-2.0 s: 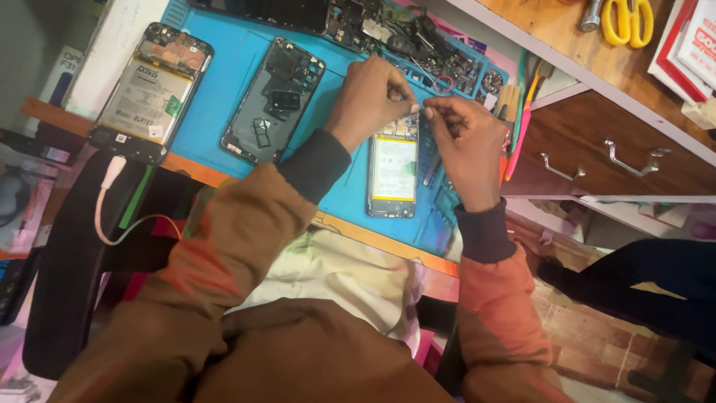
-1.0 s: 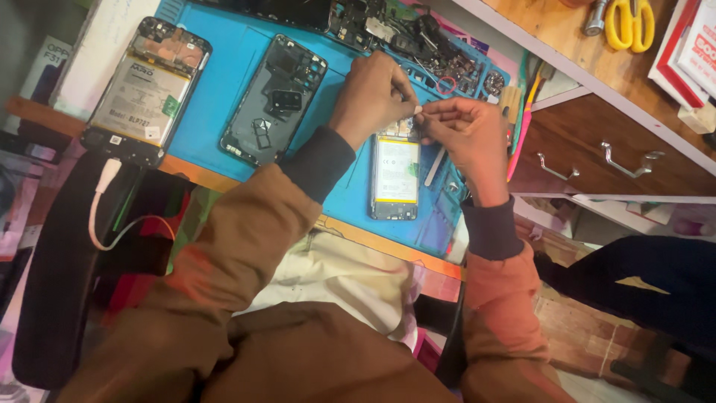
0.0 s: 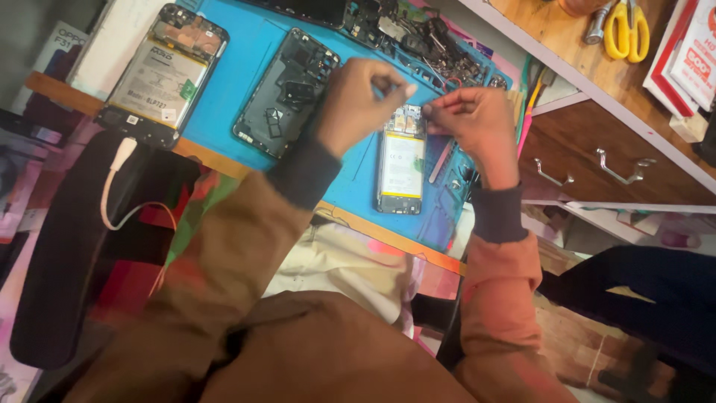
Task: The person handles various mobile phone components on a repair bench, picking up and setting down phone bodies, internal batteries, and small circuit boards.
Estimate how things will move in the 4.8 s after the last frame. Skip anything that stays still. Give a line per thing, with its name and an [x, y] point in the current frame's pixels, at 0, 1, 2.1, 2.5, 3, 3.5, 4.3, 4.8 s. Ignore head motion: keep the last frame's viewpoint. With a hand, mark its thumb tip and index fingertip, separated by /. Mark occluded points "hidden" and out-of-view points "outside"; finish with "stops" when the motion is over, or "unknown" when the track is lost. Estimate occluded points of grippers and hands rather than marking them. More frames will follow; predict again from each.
left hand: [417, 87]/[404, 83] [265, 136]/[280, 140] [348, 126]/[353, 117] [394, 121]/[396, 106] [387, 104]/[384, 87] [380, 91]/[378, 87] stops
right hand: [425, 110]/[431, 107] [424, 112]/[426, 108] [428, 116]/[434, 108] [401, 126]/[405, 98] [406, 116]/[406, 108] [402, 127]/[403, 116] [395, 130]/[395, 121] [398, 133]/[392, 123]

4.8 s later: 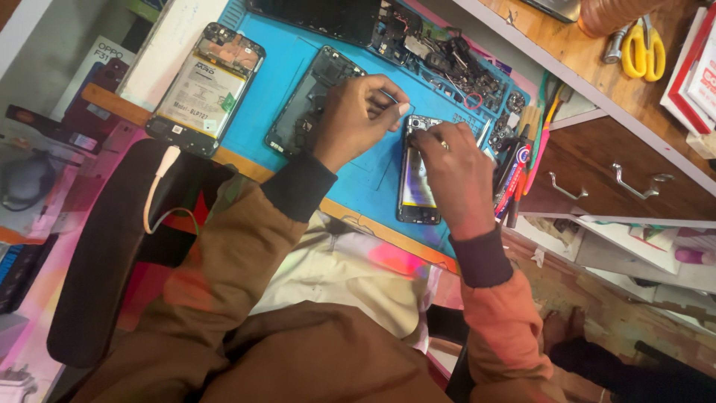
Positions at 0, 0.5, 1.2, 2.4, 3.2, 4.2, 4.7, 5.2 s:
opened phone with white, yellow-edged battery: [421, 169] [421, 169] [421, 169] [421, 169] [427, 171] [441, 174] [442, 175] [438, 167]
left hand: [406, 107]/[404, 103] [406, 111]/[404, 105] [412, 142]/[414, 134] [413, 141]/[414, 131] [413, 146]/[420, 114] [427, 155]/[441, 115] [422, 156]/[434, 118] [341, 142]/[323, 119]
right hand: [423, 148]/[418, 138] [422, 147]/[416, 139] [463, 141]/[461, 125] [460, 156]/[450, 127] [468, 141]/[466, 125] [472, 138]/[470, 133] [470, 143]/[465, 128] [475, 137]/[472, 128]

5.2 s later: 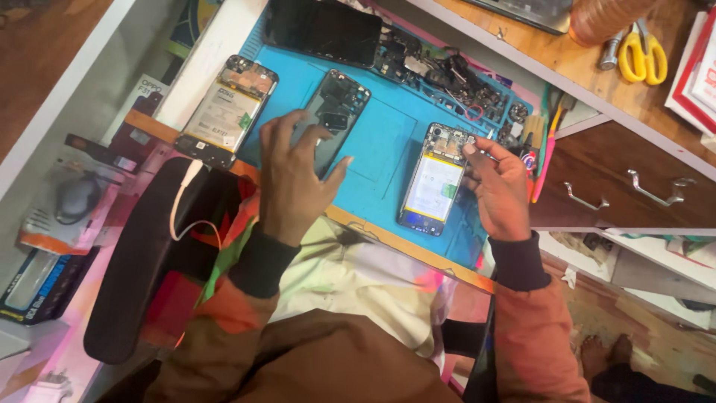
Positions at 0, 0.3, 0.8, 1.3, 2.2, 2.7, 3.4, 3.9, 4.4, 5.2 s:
opened phone with white, yellow-edged battery: [437, 178] [435, 179] [434, 179] [430, 179] [416, 181] stops
small black phone component cover: [333, 120] [333, 120] [333, 120] [334, 121] [327, 99] [312, 95] [305, 92] stops
left hand: [345, 157]/[329, 138] [336, 166]/[318, 141] [333, 165]/[317, 140] [331, 124]/[331, 113] [305, 102]/[323, 83] [320, 105]/[325, 81] [316, 97]/[319, 74] [321, 114]/[322, 78] [310, 110]/[321, 74] [311, 108]/[318, 76]
right hand: [471, 150]/[468, 142] [465, 150]/[459, 141] [458, 152]/[463, 134] [449, 152]/[460, 133] [447, 151]/[457, 135] [416, 141]/[416, 122] [378, 139]/[345, 104] [368, 141]/[336, 113] [380, 142]/[343, 111] [369, 114]/[348, 100]

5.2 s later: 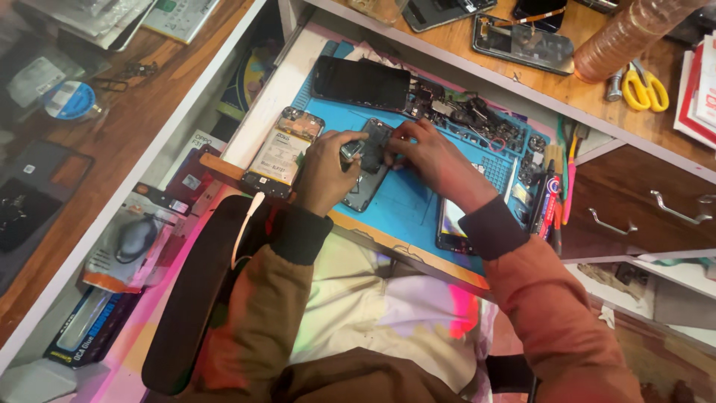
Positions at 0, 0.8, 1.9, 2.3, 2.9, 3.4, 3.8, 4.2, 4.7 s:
small black phone component cover: [352, 149] [351, 151] [351, 151] [354, 151] [349, 148] [351, 154] [352, 161] [357, 178] [357, 178]
left hand: [358, 160]/[364, 135] [355, 162]/[366, 138] [356, 162]/[365, 138] [357, 165]/[369, 134] [360, 153]/[361, 131] [363, 167]/[365, 138] [366, 172]/[362, 135] [345, 136]/[352, 125] [358, 154]/[365, 137]
right hand: [407, 162]/[389, 152] [407, 160]/[389, 159] [399, 161]/[387, 161] [412, 155]/[397, 141] [372, 167]/[375, 158] [377, 151]/[374, 141] [382, 145]/[383, 138] [380, 153]/[381, 148] [491, 142]/[490, 152]

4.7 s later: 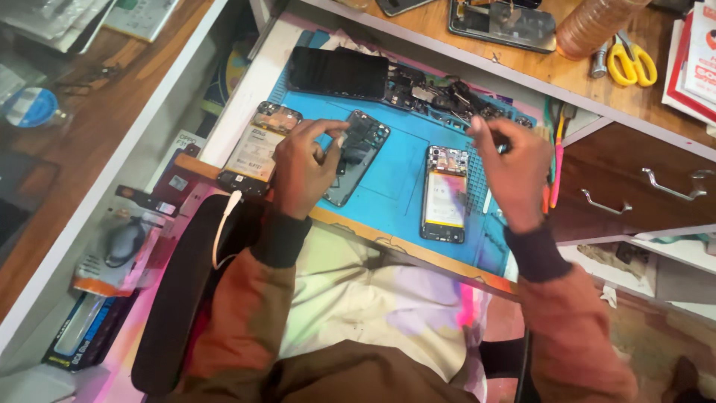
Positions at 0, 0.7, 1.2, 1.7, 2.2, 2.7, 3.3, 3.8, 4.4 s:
opened phone with white, yellow-edged battery: [445, 194] [455, 189] [454, 189] [455, 190] [457, 187] [453, 188] [426, 179] [429, 179] [433, 181]
left hand: [339, 141]/[344, 123] [428, 224]/[443, 180] [436, 237]/[441, 180] [438, 237]/[445, 188] [441, 211]/[442, 183] [423, 141]/[475, 148] [382, 139]/[447, 140] [386, 137]/[446, 138] [384, 143]/[452, 143]
right hand: [475, 123]/[477, 134] [457, 202]/[469, 191] [466, 206]/[469, 182] [461, 197]/[462, 187] [459, 197]/[461, 183] [484, 189]/[467, 173] [462, 226]/[450, 208] stops

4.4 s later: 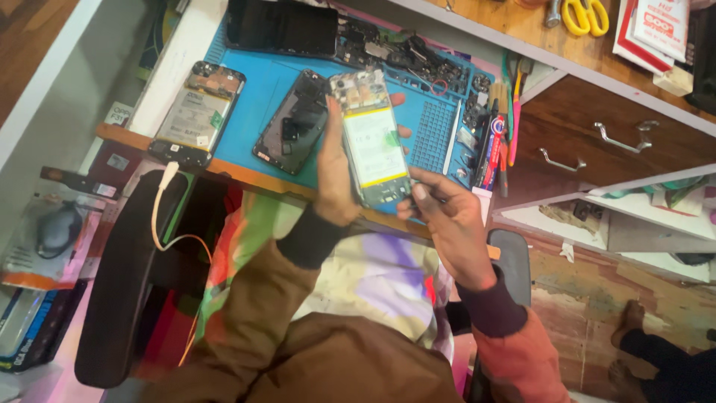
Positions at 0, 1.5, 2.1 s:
opened phone with white, yellow-edged battery: [371, 139] [330, 199] [388, 111]
left hand: [322, 99]/[399, 97] [208, 218]/[275, 114] [375, 59]/[396, 57]
right hand: [414, 191]/[402, 173] [474, 267]/[470, 248] [405, 115]/[413, 88]

